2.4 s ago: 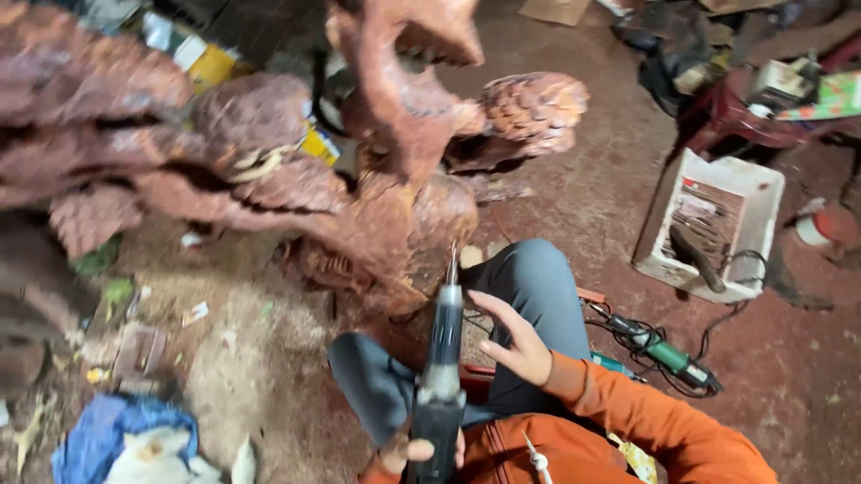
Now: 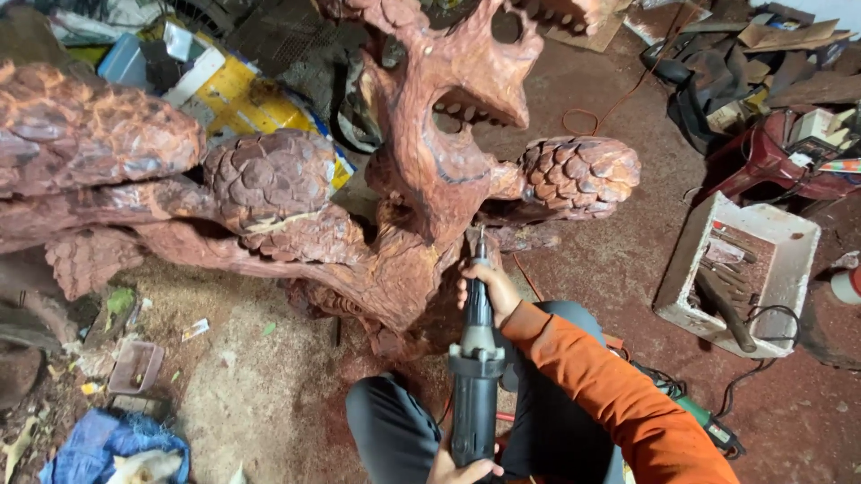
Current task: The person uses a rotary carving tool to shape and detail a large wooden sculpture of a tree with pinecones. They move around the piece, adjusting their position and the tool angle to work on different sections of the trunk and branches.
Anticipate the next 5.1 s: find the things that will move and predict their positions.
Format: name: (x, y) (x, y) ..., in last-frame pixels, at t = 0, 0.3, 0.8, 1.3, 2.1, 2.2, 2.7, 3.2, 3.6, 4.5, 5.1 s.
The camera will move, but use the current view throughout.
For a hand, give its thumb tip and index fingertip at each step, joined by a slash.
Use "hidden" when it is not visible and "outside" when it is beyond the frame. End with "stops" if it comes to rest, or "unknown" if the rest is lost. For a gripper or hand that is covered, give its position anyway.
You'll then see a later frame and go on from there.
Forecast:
black and gray rotary die grinder: (478, 358) (485, 355) (486, 351) (489, 350) (489, 345) (490, 349) (499, 349) stops
left hand: (486, 463)/(469, 406) (496, 470)/(474, 402) (503, 465)/(481, 401) (516, 456)/(482, 396) (510, 456)/(489, 395) (509, 461)/(484, 396) (516, 468)/(488, 395) (517, 464)/(492, 398) (526, 465)/(497, 400) (527, 458)/(497, 393) (521, 452)/(497, 389)
right hand: (469, 273)/(464, 267) (482, 267)/(464, 255) (478, 263)/(462, 257) (472, 256)/(462, 257) (479, 255)/(466, 255) (481, 254)/(464, 254) (492, 254)/(486, 255) (490, 253)/(488, 250) (487, 255)/(485, 250) stops

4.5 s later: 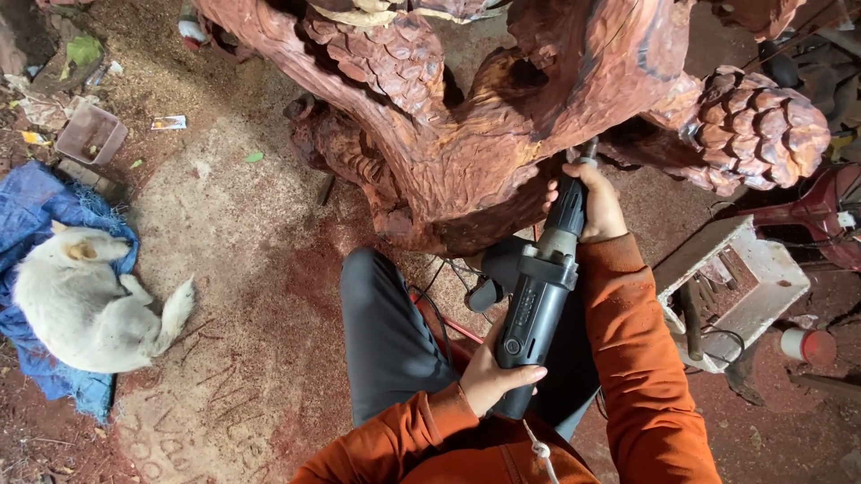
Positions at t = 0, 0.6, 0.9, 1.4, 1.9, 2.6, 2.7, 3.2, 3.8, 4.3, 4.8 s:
black and gray rotary die grinder: (549, 269) (545, 264) (544, 257) (544, 256) (540, 257) (546, 255) (546, 258) (535, 257) (525, 258) (517, 248) (505, 249)
left hand: (538, 375)/(524, 308) (534, 368)/(525, 305) (523, 354)/(515, 291) (520, 352)/(515, 289) (528, 346)/(513, 286) (541, 347)/(515, 281) (519, 352)/(515, 281) (501, 353)/(497, 284) (491, 357)/(492, 287) (473, 341)/(474, 278) (471, 347)/(466, 282)
right hand: (572, 168)/(569, 166) (570, 165)/(564, 164) (579, 157)/(570, 150) (581, 160)/(578, 149) (576, 159)/(573, 152) (590, 155)/(581, 156) (589, 163)/(580, 151) (589, 169)/(587, 161) (572, 172)/(574, 143) (573, 163)/(564, 167) (555, 163)/(548, 165)

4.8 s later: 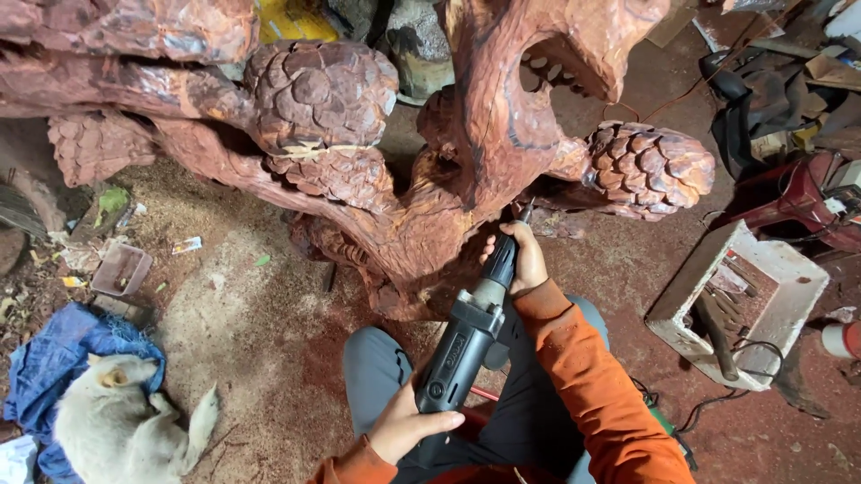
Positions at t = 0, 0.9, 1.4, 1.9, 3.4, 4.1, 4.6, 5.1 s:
black and gray rotary die grinder: (478, 315) (516, 318) (508, 316) (512, 304) (515, 296) (516, 317) (504, 320) (501, 321)
left hand: (457, 420)/(447, 353) (501, 414)/(484, 354) (490, 415)/(475, 350) (501, 402)/(487, 336) (514, 396)/(501, 334) (503, 416)/(480, 347) (493, 420)/(469, 354) (490, 420)/(468, 354)
right hand: (508, 226)/(504, 227) (546, 231)/(545, 206) (537, 230)/(539, 212) (540, 214)/(530, 212) (534, 205)/(521, 208) (543, 228)/(542, 222) (523, 232)/(525, 224) (522, 233)/(526, 228)

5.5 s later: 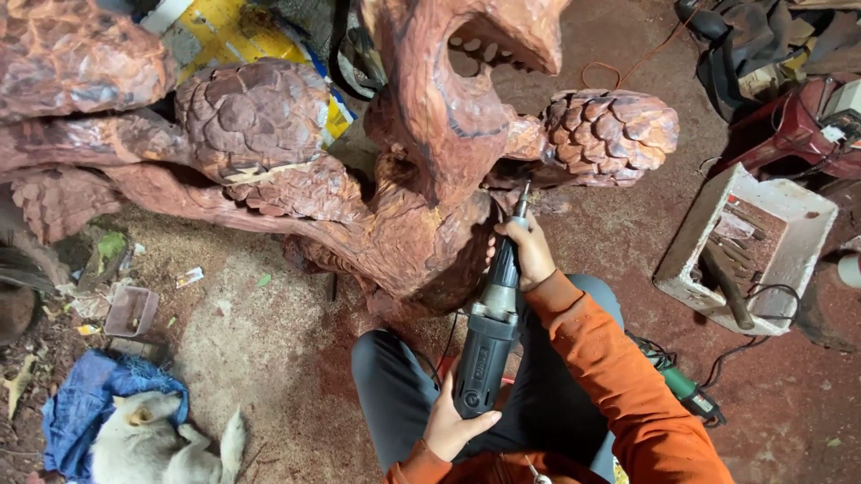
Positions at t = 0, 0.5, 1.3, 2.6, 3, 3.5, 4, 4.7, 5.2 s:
black and gray rotary die grinder: (494, 323) (444, 294) (435, 285) (434, 288) (435, 288) (445, 289) stops
left hand: (494, 417)/(465, 356) (413, 400)/(396, 330) (397, 390)/(397, 316) (395, 399)/(385, 317) (397, 398)/(384, 315) (406, 397)/(389, 315) (413, 397)/(393, 312) (405, 396)/(392, 312) (406, 396)/(396, 311)
right hand: (504, 231)/(506, 199) (487, 208)/(478, 208) (481, 203)/(482, 200) (476, 206)/(479, 201) (474, 206)/(477, 200) (490, 205)/(493, 204) (496, 203)/(499, 197) (493, 205)/(492, 199) (490, 207)/(492, 202)

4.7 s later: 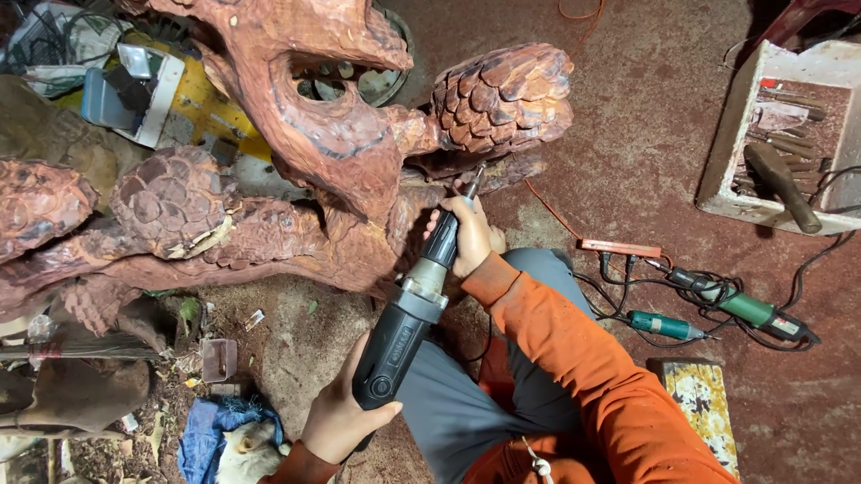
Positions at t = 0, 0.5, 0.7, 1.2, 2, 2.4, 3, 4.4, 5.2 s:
black and gray rotary die grinder: (420, 300) (421, 300) (428, 297) (450, 296) (458, 312) (509, 297) (513, 299) (417, 339) (407, 343)
left hand: (393, 408)/(371, 332) (394, 408)/(373, 331) (405, 406)/(379, 328) (446, 410)/(404, 339) (463, 411)/(424, 346) (510, 395)/(466, 337) (525, 396)/(476, 342) (442, 476)/(404, 400) outside/(377, 410)
right hand: (449, 204)/(450, 198) (447, 207)/(451, 201) (453, 203)/(456, 193) (460, 198)/(465, 193) (460, 216)/(467, 202) (518, 196)/(521, 168) (518, 190)/(521, 181) (407, 225)/(405, 219) (403, 235)/(397, 222)

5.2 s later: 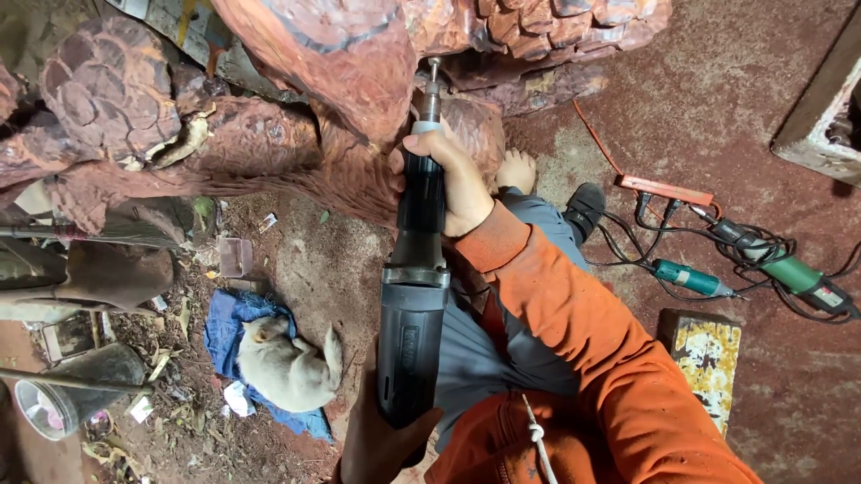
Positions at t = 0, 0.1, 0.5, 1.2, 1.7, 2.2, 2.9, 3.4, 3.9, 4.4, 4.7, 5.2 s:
black and gray rotary die grinder: (416, 273) (418, 273) (430, 267) (407, 255) (434, 245) (433, 241) (443, 244) (427, 257) (418, 262) (420, 260) (422, 262) (415, 270)
left hand: (432, 420)/(381, 336) (439, 414)/(392, 338) (468, 399)/(426, 335) (475, 374)/(454, 348) (488, 364)/(483, 358) (479, 355)/(472, 351) (497, 356)/(478, 335) (468, 371)/(438, 328) (456, 373)/(425, 332) (458, 373)/(431, 333) (461, 371)/(430, 329) (454, 370)/(419, 327)
right hand: (416, 146)/(410, 129) (413, 150)/(407, 117) (407, 149)/(398, 98) (395, 139)/(401, 124) (388, 121)/(384, 105) (394, 116)/(378, 78) (399, 117)/(394, 106) (394, 134)/(385, 73) (389, 146)/(383, 73) (385, 146)/(386, 81) (384, 147)/(385, 82) (380, 160)/(385, 84)

